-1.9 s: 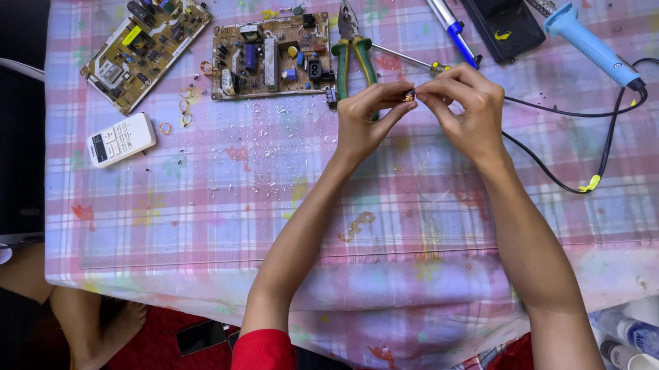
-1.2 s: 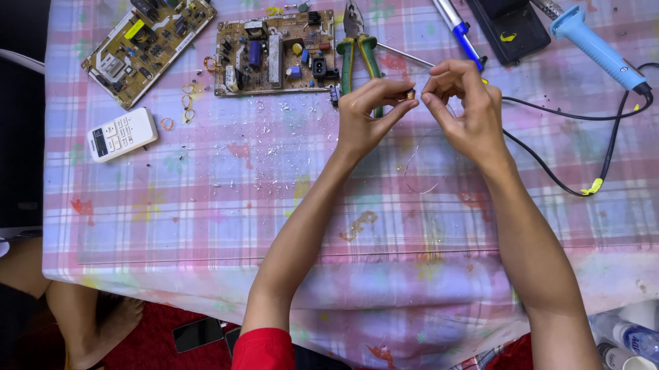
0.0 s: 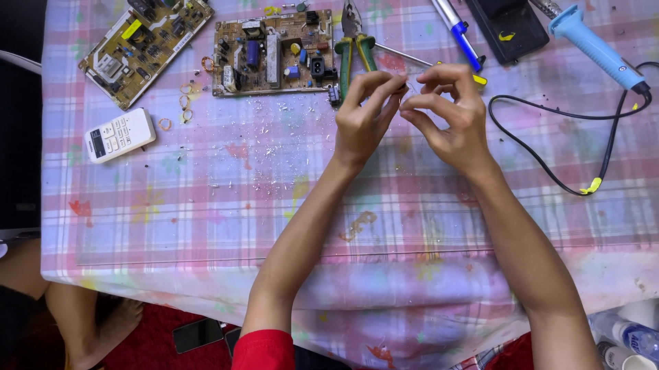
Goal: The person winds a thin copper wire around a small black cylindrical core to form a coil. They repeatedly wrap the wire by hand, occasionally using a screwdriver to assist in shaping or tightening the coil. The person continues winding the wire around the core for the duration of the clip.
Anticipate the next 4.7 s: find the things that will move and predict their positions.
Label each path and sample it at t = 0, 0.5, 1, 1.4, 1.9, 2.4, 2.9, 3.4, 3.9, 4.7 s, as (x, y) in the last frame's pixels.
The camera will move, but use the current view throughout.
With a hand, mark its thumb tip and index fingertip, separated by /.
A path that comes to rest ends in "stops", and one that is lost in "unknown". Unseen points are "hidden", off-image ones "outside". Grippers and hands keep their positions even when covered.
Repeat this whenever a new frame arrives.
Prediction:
small black cylindrical coil core: (399, 88) (402, 90) (405, 92) (374, 76) (386, 80) (390, 83) (392, 84) (393, 90) (383, 83) (367, 72)
thin copper wire: (410, 88) (411, 92) (424, 89) (421, 124) (402, 107) (407, 108) (421, 121) (441, 76) (462, 48) (472, 60)
left hand: (399, 88)/(403, 77) (396, 87)/(399, 81) (397, 95)/(407, 89) (379, 75)/(374, 68) (395, 82)/(386, 72) (393, 83)/(396, 72) (390, 89)/(407, 79) (410, 97)/(411, 94) (378, 79)/(377, 68) (379, 75)/(376, 60)
right hand: (403, 106)/(404, 106) (400, 114)/(401, 115) (398, 107)/(412, 108) (446, 100)/(445, 122) (413, 106)/(425, 64) (401, 119)/(431, 61) (429, 98)/(434, 66) (538, 45)/(506, 60) (547, 43)/(536, 49) (545, 40)/(520, 38)

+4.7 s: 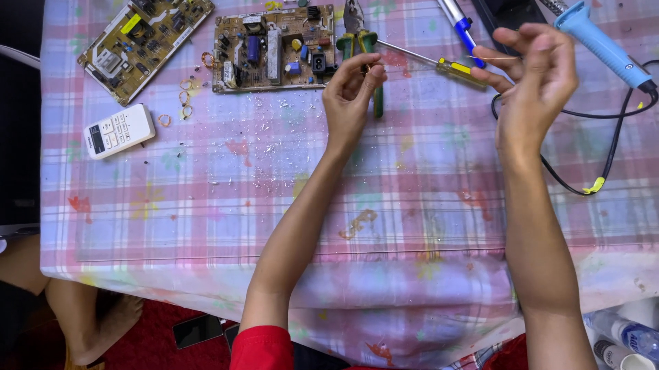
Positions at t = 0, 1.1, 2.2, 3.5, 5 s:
small black cylindrical coil core: (367, 69) (381, 73) (374, 65) (397, 82) (343, 58)
thin copper wire: (474, 58) (445, 75) (441, 67) (418, 86) (502, 31)
left hand: (378, 72)/(376, 57) (389, 74)/(386, 64) (386, 71)/(379, 58) (408, 87)/(406, 69) (350, 62)/(346, 48)
right hand: (549, 37)/(523, 34) (547, 59)/(533, 72) (482, 52)/(495, 61) (430, 91)/(427, 81) (647, 48)/outside

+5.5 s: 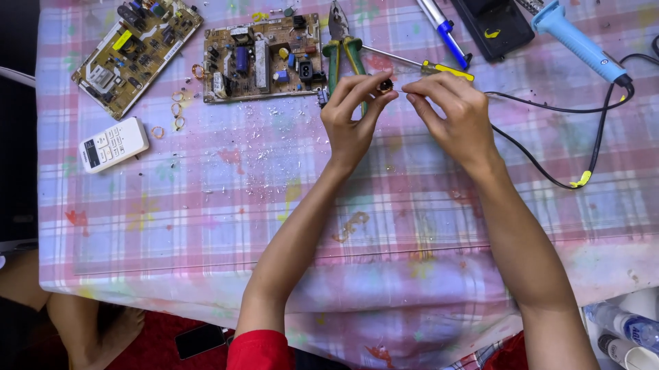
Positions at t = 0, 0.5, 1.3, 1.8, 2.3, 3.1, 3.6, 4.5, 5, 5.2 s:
small black cylindrical coil core: (385, 85) (396, 86) (387, 82) (398, 94) (401, 94) (398, 96) (396, 89) (393, 91) (376, 78) (381, 84)
thin copper wire: (414, 90) (457, 135) (458, 97) (449, 121) (447, 111) (434, 119) (420, 95) (405, 117) (426, 84) (437, 83)
left hand: (394, 91)/(388, 75) (402, 95)/(400, 71) (393, 91)/(390, 73) (403, 101)/(379, 83) (409, 103)/(377, 86) (401, 98)/(384, 79) (401, 94)/(385, 75) (393, 88)/(391, 78) (386, 85)/(374, 65) (387, 85)/(384, 79)
right hand: (409, 91)/(406, 89) (405, 94)/(405, 89) (492, 57)/(438, 59) (402, 98)/(408, 97) (413, 92)/(414, 98) (401, 100)/(408, 100) (404, 100)/(405, 106) (411, 97)/(414, 120) (483, 61)/(475, 79) (502, 59)/(506, 49)

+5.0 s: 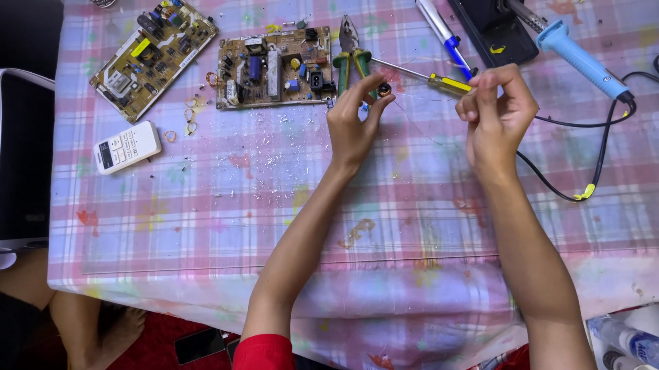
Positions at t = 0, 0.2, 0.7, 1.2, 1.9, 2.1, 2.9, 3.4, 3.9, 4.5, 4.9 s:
small black cylindrical coil core: (384, 89) (389, 96) (386, 92) (366, 81) (382, 87) (387, 89) (400, 103) (403, 102) (407, 108) (405, 109) (396, 96)
thin copper wire: (432, 97) (444, 96) (432, 105) (462, 88) (448, 94) (422, 83) (427, 68) (427, 87) (424, 89) (417, 80) (406, 81)
left hand: (394, 97)/(383, 77) (395, 97)/(392, 91) (392, 93)/(390, 82) (375, 85)/(366, 74) (389, 92)/(381, 83) (396, 96)/(386, 85) (409, 109)/(400, 94) (411, 108)/(408, 89) (416, 113)/(409, 96) (415, 117)/(411, 98) (404, 103)/(397, 83)
right hand: (489, 76)/(480, 92) (508, 74)/(511, 65) (458, 95)/(456, 90) (606, 76)/(590, 79) (581, 89)/(582, 83) (422, 104)/(417, 92) (411, 117)/(407, 110) (421, 102)/(419, 99) (420, 110)/(418, 109) (417, 113)/(417, 95) (420, 107)/(416, 107)

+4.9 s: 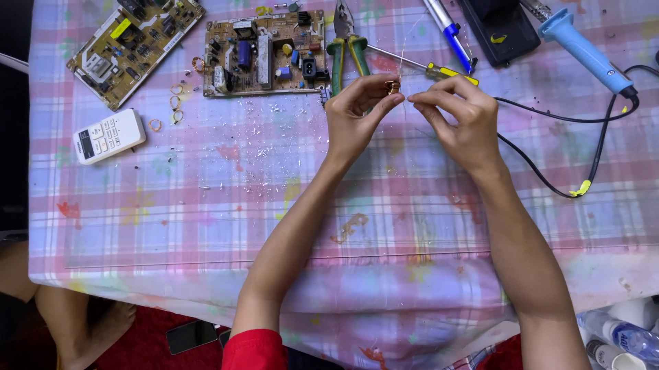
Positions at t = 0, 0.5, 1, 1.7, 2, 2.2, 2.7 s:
small black cylindrical coil core: (393, 87) (398, 91) (401, 92) (399, 82) (399, 88) (404, 96) (403, 97)
thin copper wire: (404, 72) (413, 74) (408, 69) (439, 104) (455, 84) (449, 85) (415, 67)
left hand: (401, 95)/(395, 74) (407, 99)/(400, 82) (409, 100)/(402, 81) (406, 90)/(396, 71) (409, 93)/(396, 76) (412, 100)/(406, 82) (416, 99)/(404, 86)
right hand: (418, 99)/(413, 100) (420, 100)/(415, 89) (413, 100)/(411, 85) (436, 89)/(437, 82) (442, 84)/(442, 82) (434, 89)/(434, 89) (424, 96)/(418, 94)

